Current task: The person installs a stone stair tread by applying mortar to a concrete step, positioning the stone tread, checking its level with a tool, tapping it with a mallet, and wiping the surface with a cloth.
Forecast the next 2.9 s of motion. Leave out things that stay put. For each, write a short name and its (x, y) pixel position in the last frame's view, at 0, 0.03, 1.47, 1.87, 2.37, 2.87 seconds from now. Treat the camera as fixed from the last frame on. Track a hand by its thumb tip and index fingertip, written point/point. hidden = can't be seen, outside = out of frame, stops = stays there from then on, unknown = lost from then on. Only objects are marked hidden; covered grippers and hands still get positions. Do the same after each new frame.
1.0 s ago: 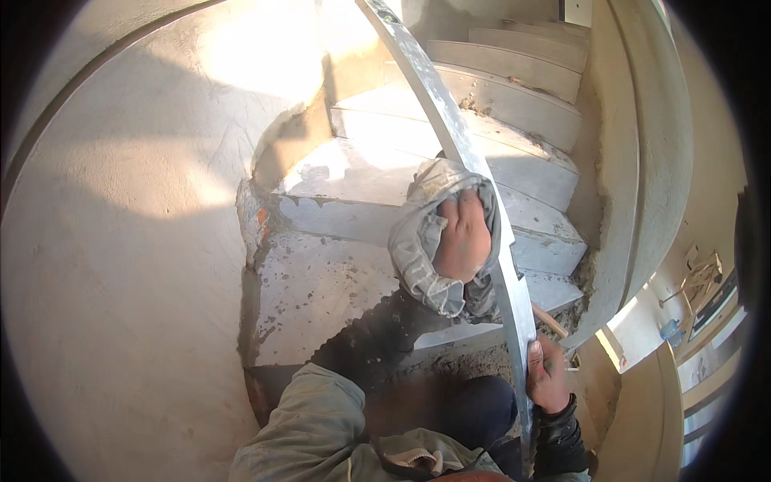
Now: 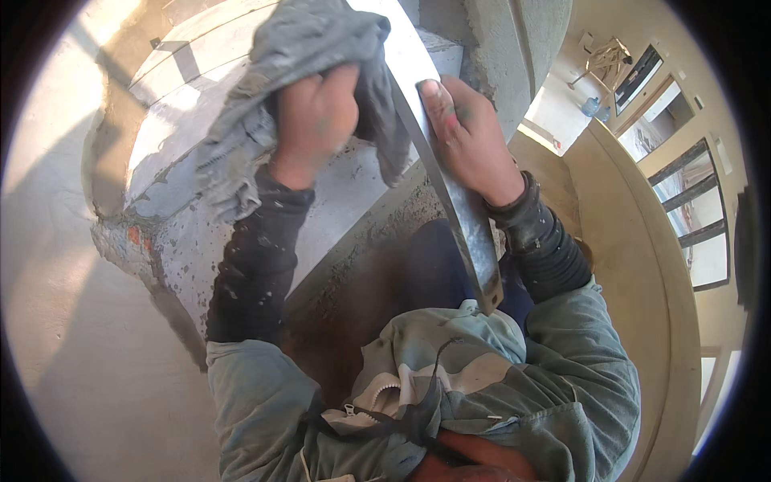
gray cloth rag: (295, 84) (312, 98) (279, 254) (267, 269) (266, 276) (264, 267)
long metal spirit level: (407, 66) (413, 51) outside (262, 63) (254, 77) (253, 65)
left hand: (341, 49)/(350, 38) (372, 69)/(380, 51) (255, 224)/(262, 217) (255, 238)/(258, 252) (257, 245)/(261, 259) (254, 238)/(250, 242)
right hand: (426, 84)/(435, 107) (427, 67)/(433, 91) outside (306, 58)/(327, 42) (299, 61)/(308, 45) (297, 50)/(299, 36)

